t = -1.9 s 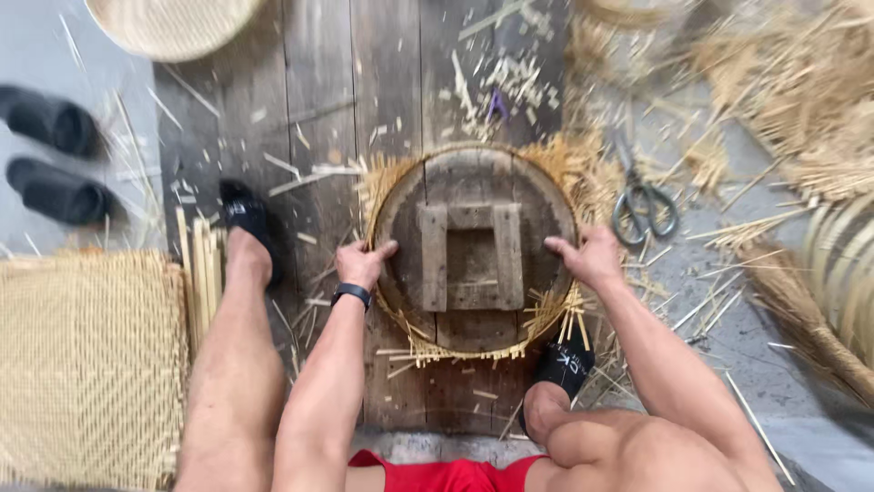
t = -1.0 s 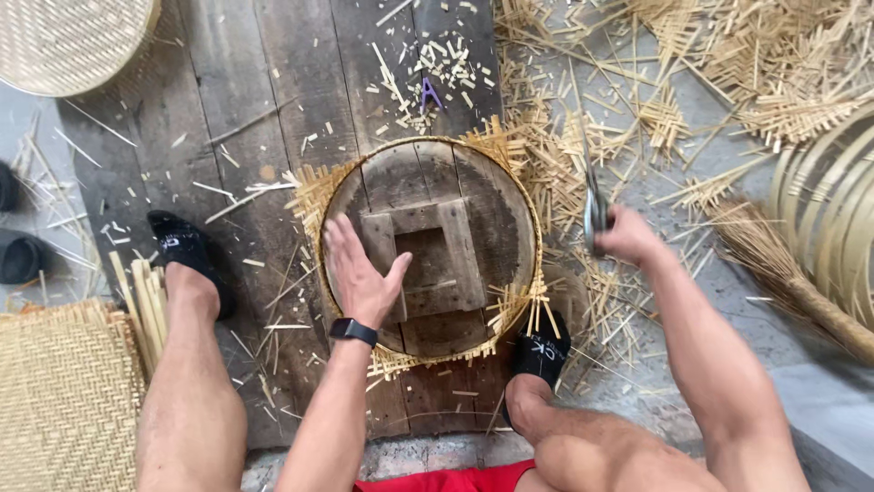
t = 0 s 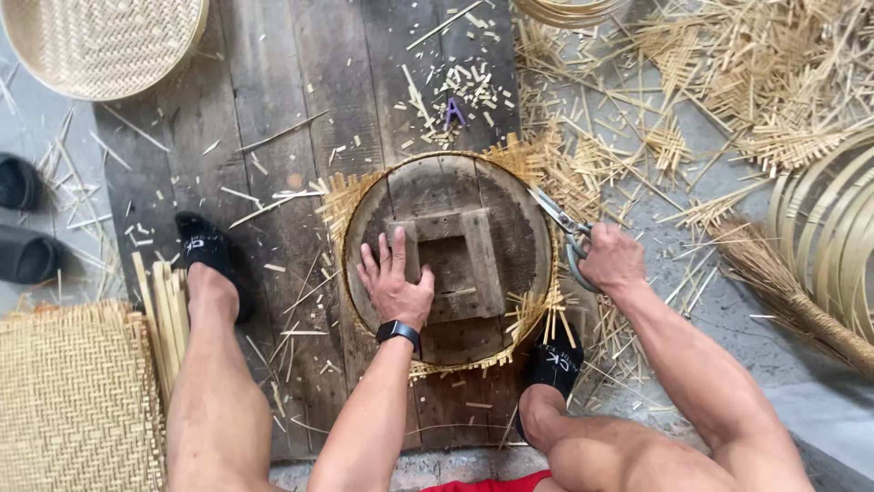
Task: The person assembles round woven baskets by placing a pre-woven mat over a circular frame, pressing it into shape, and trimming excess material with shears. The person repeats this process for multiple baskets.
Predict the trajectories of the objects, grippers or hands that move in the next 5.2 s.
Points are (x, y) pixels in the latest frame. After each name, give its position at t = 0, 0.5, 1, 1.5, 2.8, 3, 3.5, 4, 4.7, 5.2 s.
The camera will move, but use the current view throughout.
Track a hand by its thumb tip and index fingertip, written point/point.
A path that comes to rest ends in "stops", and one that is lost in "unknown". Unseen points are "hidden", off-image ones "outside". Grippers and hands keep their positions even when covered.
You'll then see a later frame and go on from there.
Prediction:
round wooden mold: (447, 260) (442, 256) (444, 254) (436, 251) (428, 231) (426, 226) (419, 231) (417, 230) (414, 227) (415, 222)
round woven bamboo basket: (447, 262) (442, 257) (443, 256) (436, 252) (428, 232) (426, 228) (419, 232) (417, 231) (414, 228) (415, 224)
large metal shears: (568, 230) (566, 233) (561, 217) (551, 200) (555, 188) (528, 160) (532, 177) (498, 151) (502, 157) (508, 163)
left hand: (426, 269)/(398, 226) (415, 265)/(388, 209) (413, 260)/(391, 205) (401, 256)/(391, 193) (403, 255)/(349, 215) (400, 254)/(347, 212) (391, 246)/(355, 187) (386, 246)/(351, 188) (408, 259)/(330, 259) (394, 248)/(328, 229)
right hand: (583, 244)/(599, 240) (581, 248)/(594, 243) (568, 228)/(586, 225) (568, 216)/(581, 219) (566, 202)/(588, 204) (556, 177)/(565, 158) (554, 200)/(574, 184) (550, 158)/(550, 144) (542, 186)/(557, 171) (541, 204)/(558, 176)

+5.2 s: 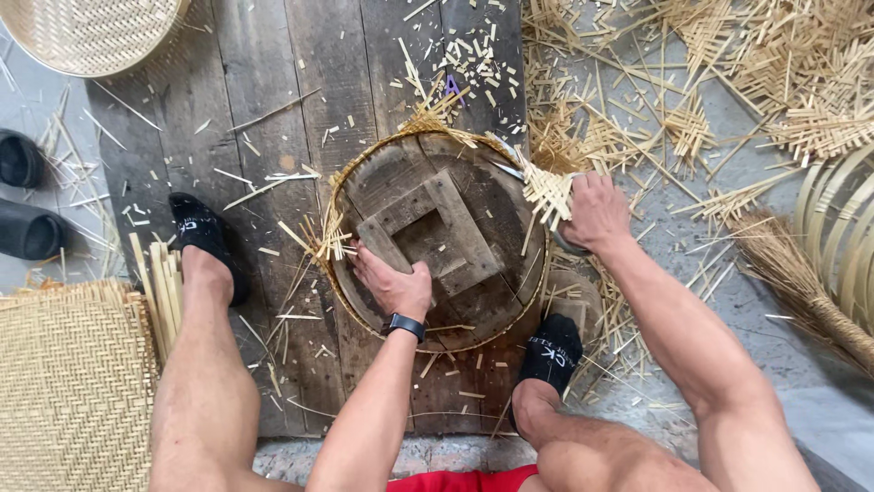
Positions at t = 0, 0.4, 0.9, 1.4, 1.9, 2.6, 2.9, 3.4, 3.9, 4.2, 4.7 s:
round wooden mold: (438, 239) (437, 239) (435, 243) (432, 242) (432, 251) (427, 250) (426, 252) (421, 253) stops
round woven bamboo basket: (438, 241) (437, 240) (435, 245) (432, 244) (432, 251) (427, 252) (426, 253) (421, 254) stops
large metal shears: (533, 178) (516, 159) (537, 173) (521, 152) (522, 173) (516, 175) (539, 191) (541, 198) (528, 185) (513, 180) (503, 180)
left hand: (417, 261)/(355, 243) (416, 262)/(352, 242) (411, 260)/(361, 210) (408, 259)/(358, 207) (405, 257)/(381, 191) (411, 276)/(340, 271) (399, 275)/(340, 250) (394, 272)/(342, 229) (392, 269)/(347, 222) (389, 269)/(343, 220) (387, 269)/(358, 210)
right hand: (564, 218)/(583, 192) (562, 177)/(572, 164) (554, 199)/(584, 177) (544, 174)/(567, 142) (551, 208)/(582, 178) (528, 202)/(559, 180) (568, 207)/(575, 200) (556, 208)/(579, 213) (551, 199)/(565, 194) (523, 181)/(540, 166) (542, 175)/(550, 173)

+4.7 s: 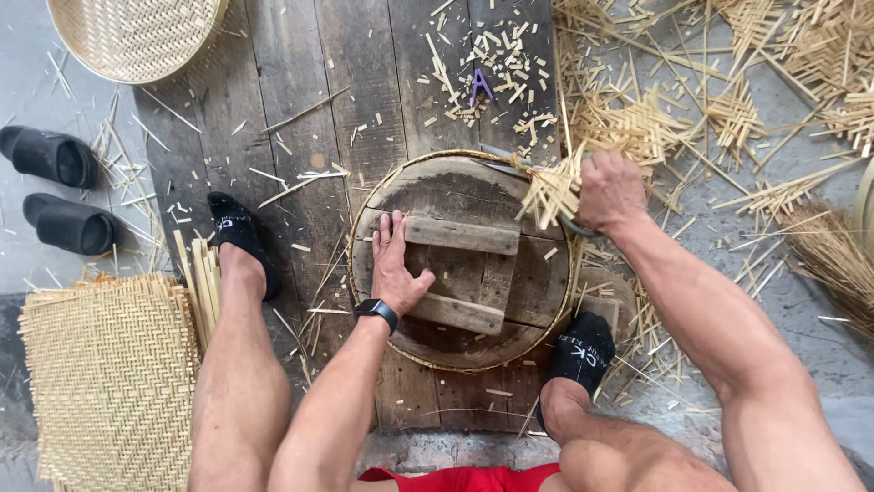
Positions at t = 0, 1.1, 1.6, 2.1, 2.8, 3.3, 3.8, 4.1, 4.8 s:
round wooden mold: (462, 261) (454, 267) (451, 268) (449, 276) (451, 271) (454, 265) (456, 259) (458, 226) (454, 222)
round woven bamboo basket: (462, 262) (454, 267) (450, 268) (453, 273) (454, 270) (452, 264) (451, 260) (453, 230) (451, 228)
large metal shears: (546, 183) (549, 188) (686, 143) (666, 175) stops
left hand: (427, 272)/(399, 214) (428, 265)/(432, 207) (431, 262)/(430, 209) (484, 177)/(477, 163) (407, 168)/(386, 179) (374, 193)/(366, 198) (351, 248)/(350, 255) (363, 260)/(351, 256) (444, 336)/(437, 336)
right hand: (586, 177)/(594, 174) (556, 211)/(587, 188) (654, 148)/(663, 169) (544, 267)/(555, 262) (546, 275)/(555, 272) (550, 270)/(556, 266) (551, 273)/(557, 258) (564, 236)/(572, 222) (552, 278)/(555, 277)

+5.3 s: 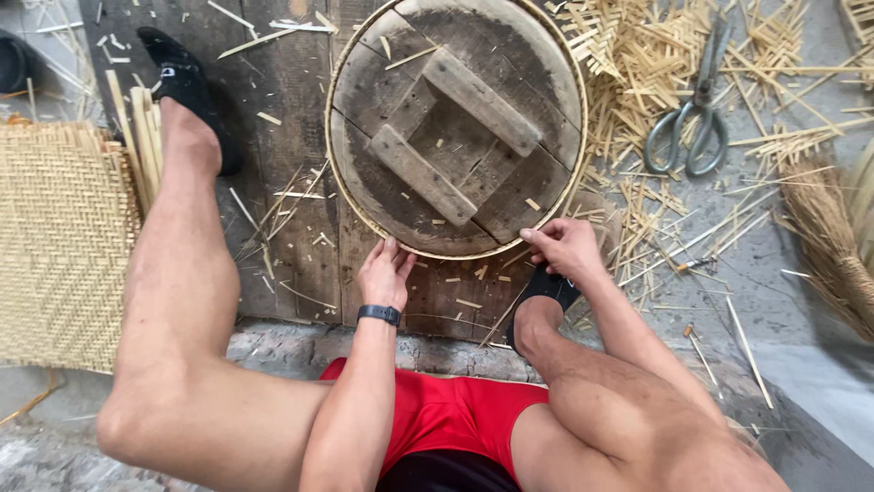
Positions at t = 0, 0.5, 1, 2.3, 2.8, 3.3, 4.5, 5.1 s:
round wooden mold: (456, 126) (459, 116) (461, 116) (440, 145) (730, 38) (698, 139) (439, 115) (439, 115)
round woven bamboo basket: (456, 127) (458, 117) (459, 117) (504, 119) (356, 32) outside stops
large metal shears: (698, 105) (698, 105) (698, 105) (698, 105) hidden hidden (686, 109) (727, 135)
left hand: (390, 239)/(388, 233) (394, 235)/(395, 232) (401, 236)/(405, 245) (308, 175)/(330, 169) (364, 161)/(347, 147) outside (268, 142)/(235, 132) (232, 108)/(184, 101)
right hand: (527, 231)/(535, 242) (547, 225)/(545, 233) (550, 167)/(539, 154) (442, 203)/(448, 155) (690, 176)/(708, 143) (697, 219)/(686, 198) (673, 150)/(710, 132) (724, 113)/(719, 118)

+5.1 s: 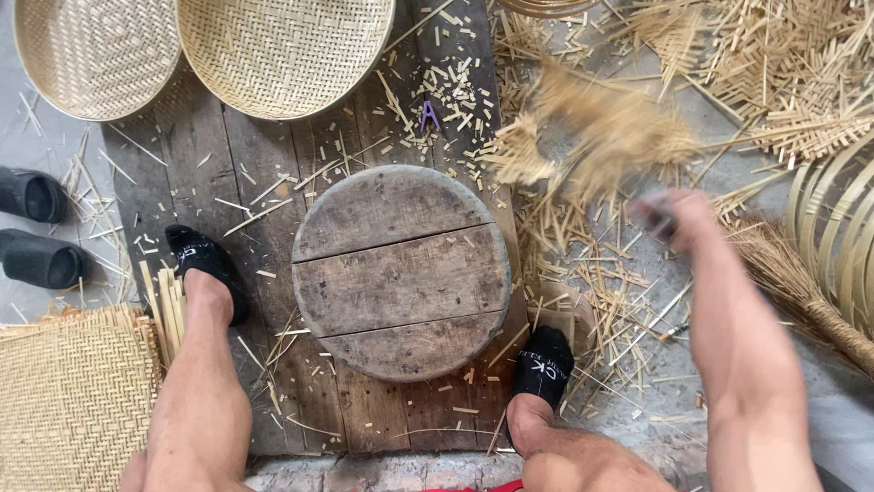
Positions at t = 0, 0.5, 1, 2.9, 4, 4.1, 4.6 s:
large metal shears: (655, 219) (566, 193) (645, 195) hidden (625, 255) stops
square woven bamboo mat: (75, 406) (75, 406) (59, 414) (102, 383) (459, 230) (452, 228) (447, 231)
left hand: (242, 277)/(206, 279) (245, 276)/(198, 273) (219, 382)/(160, 382) unknown
right hand: (644, 203)/(643, 207) (571, 215)/(581, 211) (636, 215)/(651, 204) (550, 283)/(562, 283) (539, 233)/(529, 223) (512, 254)/(521, 241) (513, 250)/(520, 239)

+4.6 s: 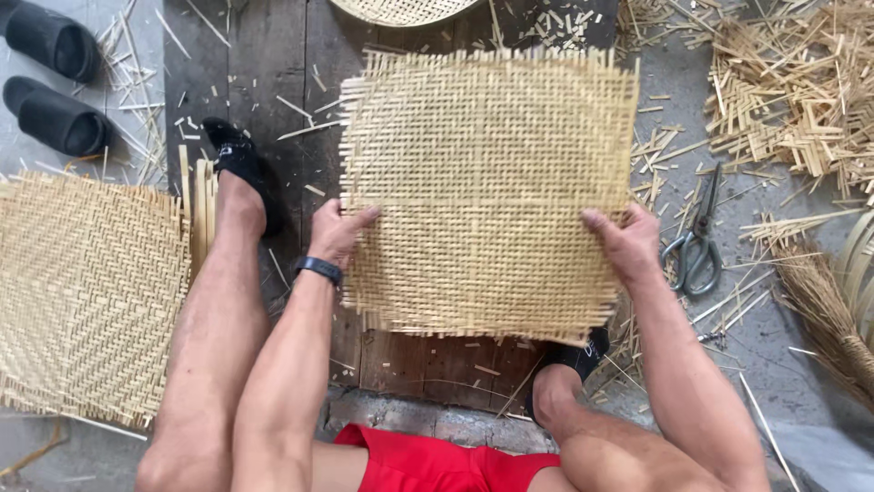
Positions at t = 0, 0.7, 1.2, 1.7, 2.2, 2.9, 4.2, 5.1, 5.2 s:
square woven bamboo mat: (488, 194) (501, 190) (567, 204) (505, 195) (478, 214) (442, 207) (499, 218) stops
thin bamboo hoop: hidden hidden hidden hidden hidden outside (578, 101) (503, 130) (502, 136)
left hand: (377, 213)/(366, 207) (387, 203)/(365, 202) (493, 294)/(493, 297) (393, 210)/(381, 200) (383, 220)/(347, 179) (361, 229)/(318, 187) (331, 134)/(366, 133) (291, 165)/(318, 189) (291, 169)/(316, 199)
right hand: (585, 216)/(590, 208) (501, 249)/(508, 202) (516, 254)/(517, 212) (503, 250)/(506, 206) (719, 137)/(735, 119) outside (864, 255)/outside (748, 152)/(754, 101) (733, 158)/(736, 115)

